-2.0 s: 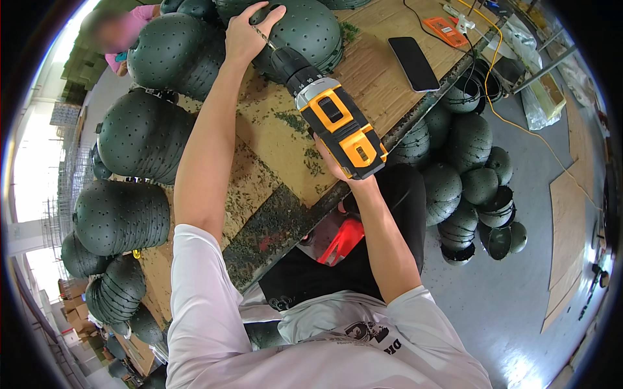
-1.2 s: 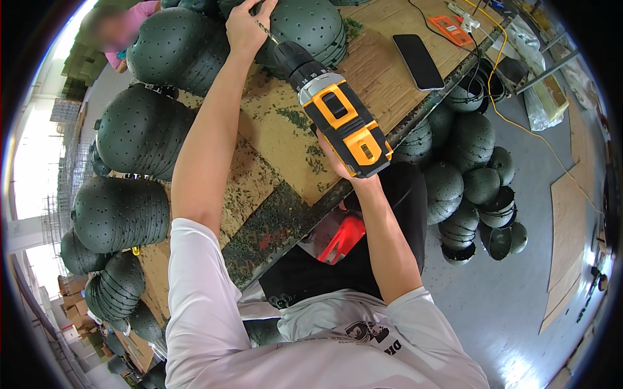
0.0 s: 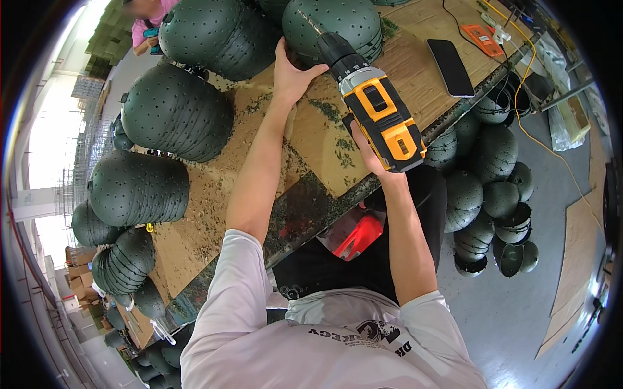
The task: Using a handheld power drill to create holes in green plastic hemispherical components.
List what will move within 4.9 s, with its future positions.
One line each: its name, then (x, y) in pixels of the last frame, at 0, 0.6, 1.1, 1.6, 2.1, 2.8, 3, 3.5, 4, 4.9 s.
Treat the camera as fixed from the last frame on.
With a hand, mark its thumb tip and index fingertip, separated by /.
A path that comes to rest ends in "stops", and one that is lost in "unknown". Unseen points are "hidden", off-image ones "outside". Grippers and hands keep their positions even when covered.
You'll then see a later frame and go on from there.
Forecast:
yellow and black cordless drill: (378, 109) (379, 109) (377, 109) (382, 96) (377, 86) (367, 98) (375, 100) (378, 87) (383, 96) (383, 86)
stack of green perforated domes: hidden hidden hidden hidden (253, 342) (273, 323) (274, 318) (276, 317) (273, 321) (272, 324)
left hand: (325, 67)/(282, 36) (293, 42)/(285, 43) (293, 49)/(289, 44) (240, 101)/(245, 91) (237, 348)/(248, 346) (271, 315)/(257, 316) (275, 310)/(255, 311) (279, 312)/(265, 314) (279, 317)/(262, 321) (278, 325)/(258, 317)
right hand: (356, 124)/(358, 116) (356, 125)/(359, 115) (356, 125)/(358, 117) (356, 122)/(361, 107) (367, 91)/(369, 99) (363, 82)/(362, 84) (374, 81)/(373, 87) (383, 73)/(386, 82) (385, 70)/(388, 81) (389, 72)/(388, 74)

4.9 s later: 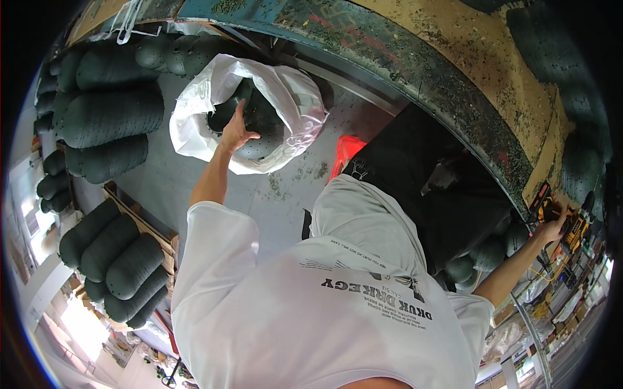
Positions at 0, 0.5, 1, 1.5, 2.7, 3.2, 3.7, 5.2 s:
stack of green perforated domes: (253, 126) (254, 126) (248, 126) (252, 124) (248, 12) outside outside outside
left hand: (260, 134)/(250, 105) (256, 138)/(240, 119) (218, 136)/(219, 121) (222, 131)/(220, 124) (160, 65)/(176, 38) outside outside (360, 27)/outside
right hand: (562, 207)/(559, 203) (511, 253)/(509, 238) (469, 192)/(465, 184) (457, 192)/(454, 186) (442, 187)/(440, 180) (434, 189)/(436, 181) (433, 191)/(437, 183) (429, 191)/(433, 183)

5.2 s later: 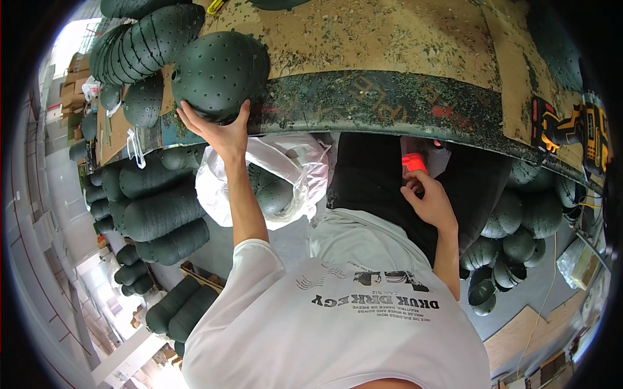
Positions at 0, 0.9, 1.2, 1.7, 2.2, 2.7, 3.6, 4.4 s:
stack of green perforated domes: (271, 191) (269, 189) (271, 184) (238, 209) (322, 183) (338, 87) (331, 79) (338, 66)
left hand: (249, 102)/(181, 102) (278, 198)/(252, 183) (280, 190)/(264, 181) (240, 233)/(224, 222) (247, 200)/(275, 173) (259, 108)/(278, 86) (247, 91)/(270, 78) (292, 97)/(268, 86)
right hand: (404, 190)/(408, 178) (480, 234)/(479, 229) (479, 229)/(478, 225) (483, 200)/(479, 186) (380, 134)/(359, 97) (405, 29)/(394, 33) (398, 51)/(394, 36) (408, 24)/(397, 29)

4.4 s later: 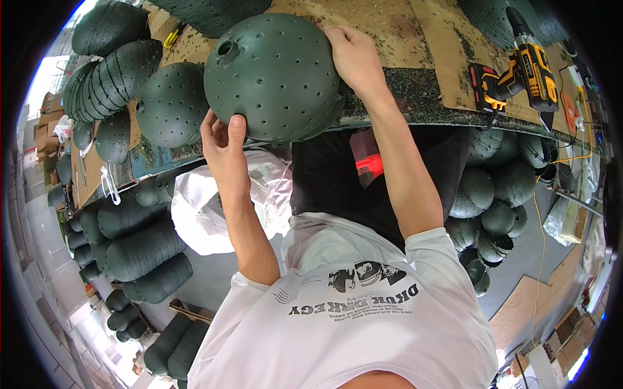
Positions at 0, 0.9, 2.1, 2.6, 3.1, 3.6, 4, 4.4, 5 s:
stack of green perforated domes: (274, 78) (284, 74) (297, 78) (300, 75) (257, 49) (231, 60) (214, 62) stops
green perforated plastic dome: hidden hidden hidden hidden hidden hidden hidden (218, 60) (393, 43)
left hand: (236, 112)/(219, 107) (303, 135)/(225, 91) (287, 137)/(233, 103) (287, 134)/(240, 98) (256, 114)/(207, 82) (233, 115)/(193, 90) (190, 119)/(161, 96) (188, 45)/(180, 37) outside
right hand: (332, 28)/(326, 35) (352, 21)/(329, 14) (384, 32)/(358, 27) (387, 34)/(357, 26) outside (285, 7)/(266, 13) (260, 21)/(262, 14) (253, 46)/(260, 7) (499, 68)/(502, 62)

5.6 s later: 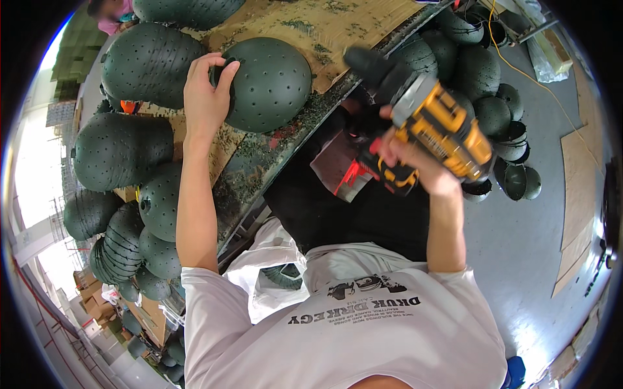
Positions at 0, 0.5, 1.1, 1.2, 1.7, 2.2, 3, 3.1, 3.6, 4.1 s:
yellow and black cordless drill: (428, 122) (378, 170) (371, 171) (370, 171) (367, 175) (367, 174) (350, 161) (356, 167) (349, 162) (438, 183)
green perforated plastic dome: (264, 85) (272, 82) (273, 84) (274, 84) (273, 85) (275, 83) (278, 81) (278, 80) (277, 81) (263, 83)
left hand: (237, 62)/(223, 61) (261, 60)/(235, 44) (261, 54)/(241, 41) stops
right hand: (396, 140)/(387, 108) (363, 184)/(363, 173) (358, 184)/(357, 174) (359, 185)/(359, 172) (357, 184)/(359, 167) (359, 182)/(360, 164) (346, 177)/(347, 155) (351, 181)/(352, 161) (348, 175)/(352, 159) (421, 200)/(423, 189)

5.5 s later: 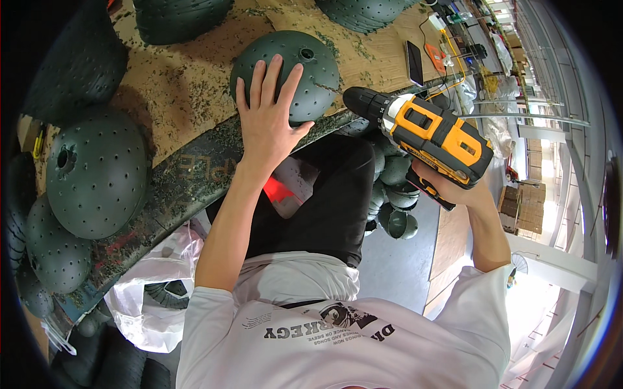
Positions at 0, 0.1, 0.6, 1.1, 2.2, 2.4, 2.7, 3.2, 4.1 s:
yellow and black cordless drill: (426, 131) (428, 129) (426, 117) (408, 111) (453, 93) (453, 93) (446, 88) (444, 80) (435, 69)
left hand: (308, 122)/(302, 68) (308, 123)/(304, 69) (308, 122)/(305, 68) (306, 119)/(303, 66) (306, 115)/(332, 70) (307, 113)/(330, 88) (322, 116)/(314, 112) (318, 125)/(307, 69) (314, 127)/(302, 77)
right hand: (416, 165)/(413, 146) (419, 162)/(415, 143) (432, 156)/(424, 126) (417, 147)/(416, 102) (448, 129)/(442, 102) (447, 129)/(442, 104) (443, 131)/(435, 100) (442, 123)/(433, 93) (443, 105)/(431, 82)

